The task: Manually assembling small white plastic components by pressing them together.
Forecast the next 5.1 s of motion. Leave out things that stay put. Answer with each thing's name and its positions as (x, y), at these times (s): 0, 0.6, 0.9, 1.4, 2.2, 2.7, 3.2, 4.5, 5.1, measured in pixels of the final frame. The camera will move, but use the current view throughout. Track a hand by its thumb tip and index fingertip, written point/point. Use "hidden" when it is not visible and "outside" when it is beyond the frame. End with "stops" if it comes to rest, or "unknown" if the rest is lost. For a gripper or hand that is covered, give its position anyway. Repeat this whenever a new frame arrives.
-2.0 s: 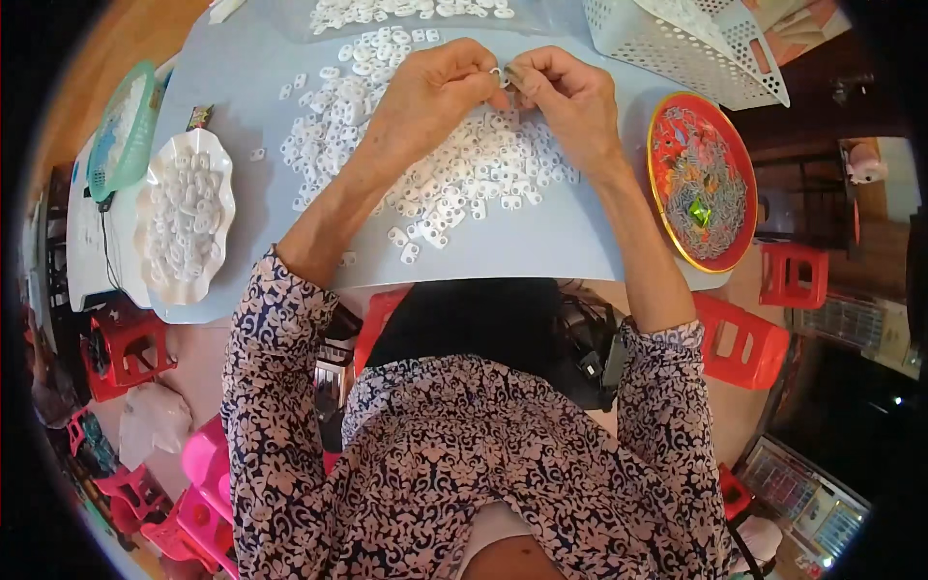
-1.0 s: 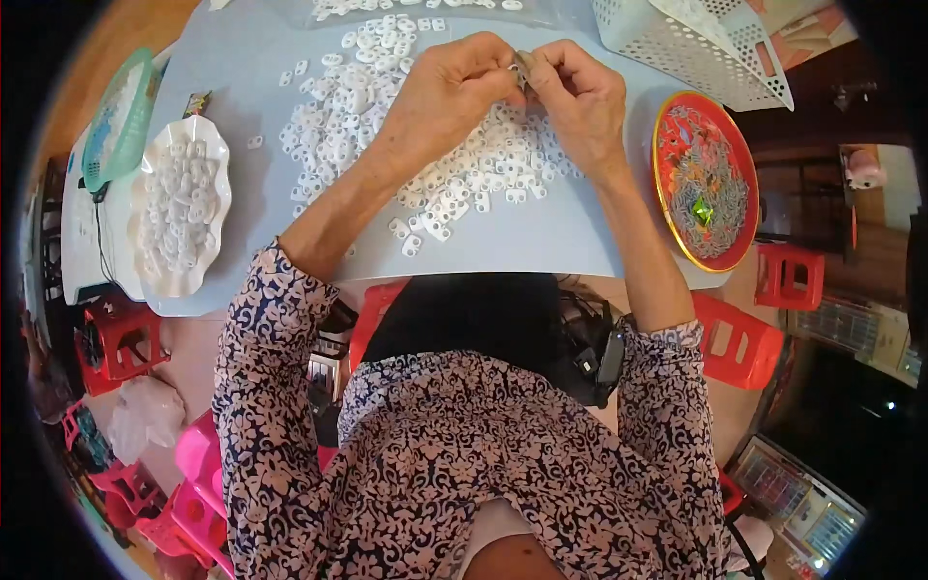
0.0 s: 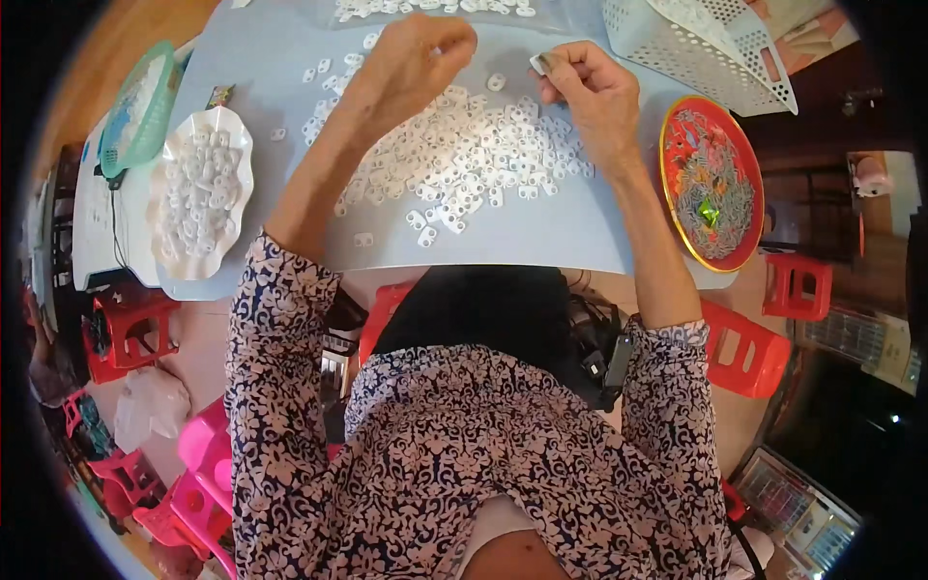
small white plastic piece with holes: (538, 64) (528, 70) (563, 47) (556, 51) (543, 60) (532, 69) (528, 66) (527, 67) (528, 77)
oval white plastic piece: (496, 83) (496, 83) (496, 83) (505, 70) (520, 51) (525, 51) (525, 46) (526, 57) (530, 66)
left hand: (474, 46)/(473, 52) (494, 80)/(493, 77) (499, 57)/(501, 55) (523, 74)/(513, 69) (510, 51)/(523, 68) (509, 49)/(522, 70) (508, 47)/(523, 63) (506, 58)/(501, 79) (510, 62)/(503, 85)
right hand: (544, 64)/(540, 64) (536, 71)/(528, 69) (566, 50)/(556, 48) (567, 48)/(556, 50) (548, 63)/(542, 48) (540, 67)/(541, 47) (539, 66)/(538, 48) (531, 73)/(528, 45) (515, 89)/(523, 57)

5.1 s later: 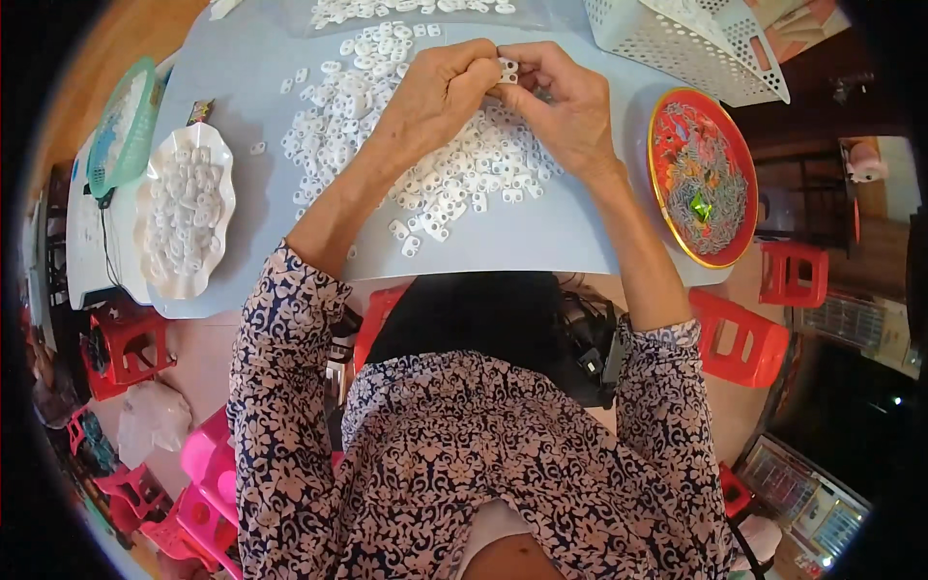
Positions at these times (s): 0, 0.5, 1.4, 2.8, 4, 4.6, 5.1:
small white plastic piece with holes: (508, 77) (506, 77) (513, 76) (506, 55) (504, 68) (502, 70) (511, 71)
left hand: (488, 62)/(482, 86) (490, 59)/(481, 86) (495, 63)/(485, 90) (495, 54)/(499, 57) (493, 57)/(499, 54) (480, 46)/(498, 60) (485, 48)/(496, 46)
right hand: (494, 90)/(501, 56) (496, 94)/(504, 63) (495, 93)/(512, 70) (516, 64)/(510, 69) (508, 76)/(509, 85) (517, 83)/(524, 74) (516, 74)/(513, 65)

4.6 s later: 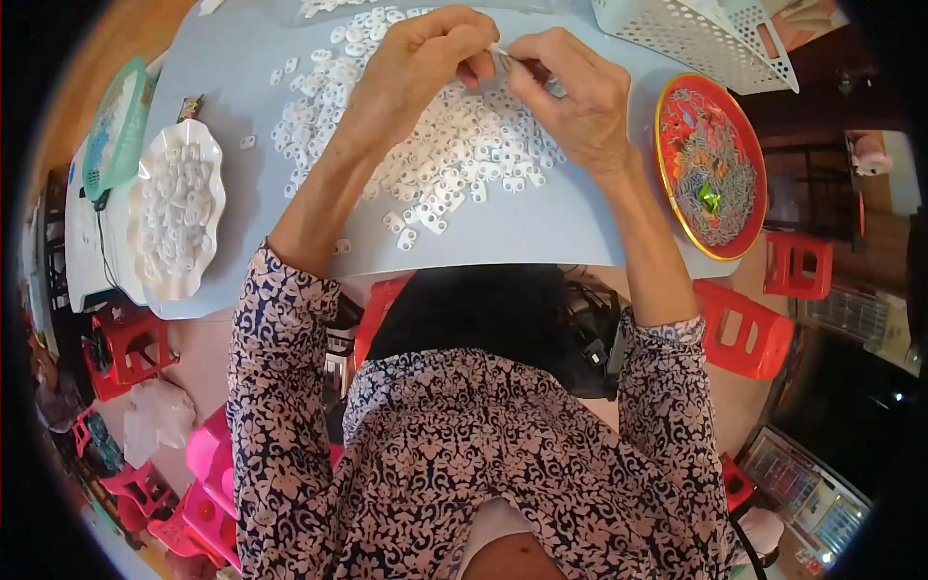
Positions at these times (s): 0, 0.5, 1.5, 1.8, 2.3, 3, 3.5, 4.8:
small white plastic piece with holes: (500, 54) (510, 54) (517, 56) (517, 51) (515, 54) (512, 57) (521, 53) (525, 32)
oval white plastic piece: (496, 49) (495, 40) (509, 57) (504, 40) (495, 12) (487, 26) (484, 19) (505, 47)
left hand: (476, 28)/(496, 43) (481, 31)/(494, 29) (508, 48)/(516, 47) (505, 48)/(517, 61) (465, 3)/(478, 28) (494, 39)/(501, 31) (495, 34)/(503, 36) (501, 50)/(508, 48)
right hand: (517, 67)/(524, 57) (515, 57)/(512, 48) (521, 61)/(524, 68) (523, 66)/(527, 71) (524, 65)/(527, 70) (528, 56)/(518, 65) (518, 59)/(512, 60) (533, 41)/(515, 36)

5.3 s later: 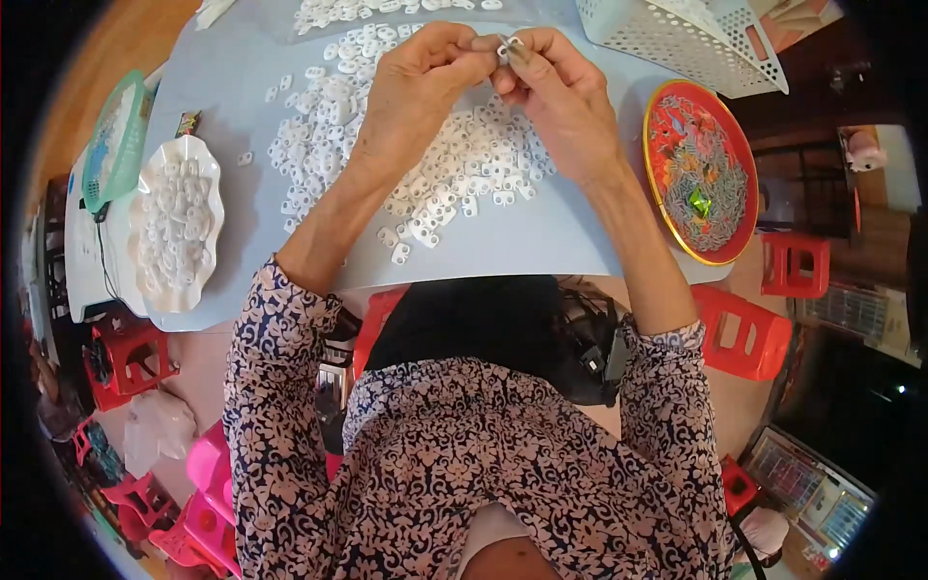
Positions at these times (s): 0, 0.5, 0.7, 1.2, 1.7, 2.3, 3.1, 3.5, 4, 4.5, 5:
small white plastic piece with holes: (508, 48) (497, 54) (529, 36) (516, 44) (503, 54) (509, 47) (505, 64) (495, 61) (510, 55) (502, 57) (499, 54)
oval white plastic piece: (496, 62) (497, 63) (498, 64) (485, 51) (471, 38) (481, 61) (479, 56) (485, 60) (495, 48) stops
left hand: (489, 59)/(490, 50) (472, 47)/(483, 35) (480, 56)/(488, 31) (484, 64)/(494, 50) (471, 49)/(483, 35) (473, 48)/(482, 32) (472, 45)/(483, 22) (482, 49)/(496, 25) (484, 54)/(499, 66) (483, 46)/(495, 75) (481, 47)/(484, 75)
right hand: (519, 51)/(501, 55) (508, 59)/(490, 61) (535, 43)/(515, 45) (525, 49)/(508, 50) (514, 53)/(502, 56) (518, 50)/(504, 51) (509, 68)/(509, 79) (498, 71)/(499, 83) (515, 55)/(510, 66) (512, 60)/(505, 68) (511, 57)/(501, 66)

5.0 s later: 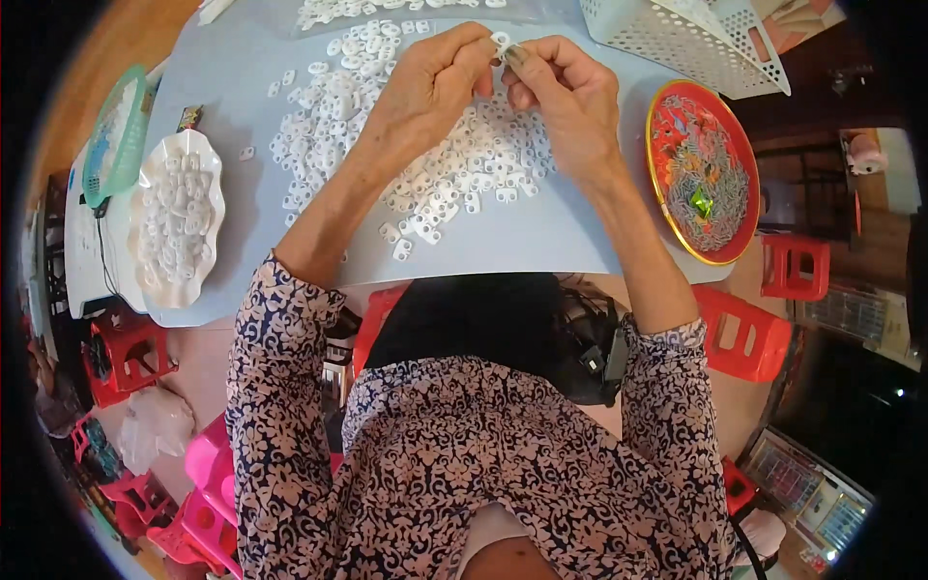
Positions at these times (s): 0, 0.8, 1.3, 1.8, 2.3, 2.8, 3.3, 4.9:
small white plastic piece with holes: (505, 52) (498, 67) (504, 71) (508, 73) (516, 77) (506, 58) hidden hidden
oval white plastic piece: (500, 41) (496, 54) (506, 62) (508, 68) (516, 73) (506, 55) hidden hidden
left hand: (487, 45)/(489, 73) (481, 49)/(482, 80) (489, 54)/(480, 84) (490, 59)/(479, 89) (499, 62)/(490, 96) (497, 53)/(487, 73) (417, 8)/(428, 32) (431, 18)/(430, 41)
right hand: (517, 55)/(507, 64) (498, 78)/(497, 38) (490, 86)/(503, 55) (491, 90)/(505, 64) (500, 90)/(515, 74) (514, 59)/(503, 48) outside (481, 96)/(477, 93)

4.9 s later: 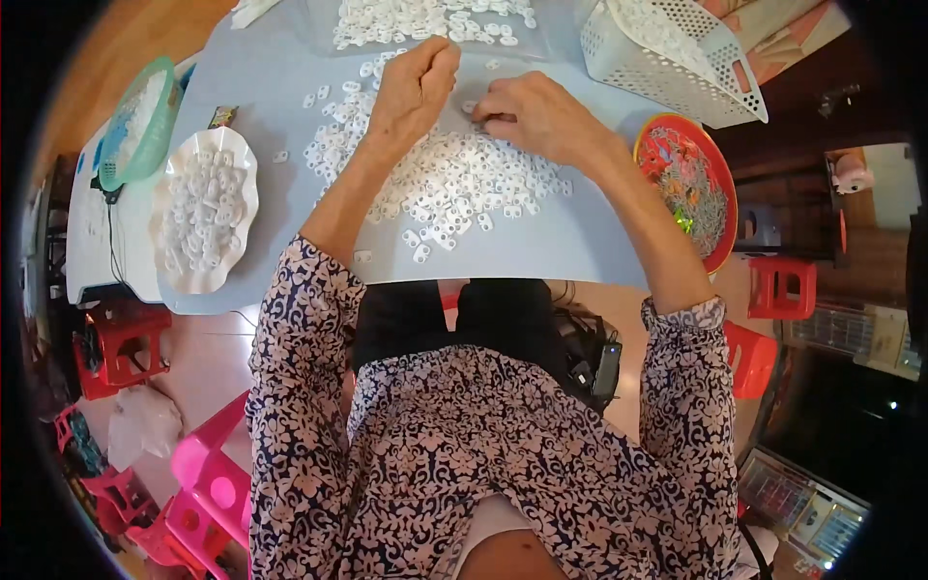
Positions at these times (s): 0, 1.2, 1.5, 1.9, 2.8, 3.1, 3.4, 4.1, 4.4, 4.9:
small white plastic piece with holes: (470, 107) (497, 91) (495, 81) (486, 74) (483, 72) (480, 74) (490, 81) stops
thin metal pin: hidden hidden hidden hidden hidden hidden hidden (498, 85) (499, 89) (534, 78)
left hand: (454, 51)/(451, 71) (475, 78)/(477, 87) (479, 78)/(489, 85) (475, 72)/(486, 84) (482, 75)/(494, 84) (483, 81)/(491, 92) (482, 82)/(488, 99) stops
right hand: (492, 124)/(488, 120) (505, 97)/(502, 103) (507, 75)/(499, 86) (497, 75)/(493, 81) (502, 70)/(501, 78) (542, 77)/(544, 81) (531, 102)/(532, 99) (509, 89)/(496, 77) (511, 89)/(500, 71) (541, 82)/(528, 76)

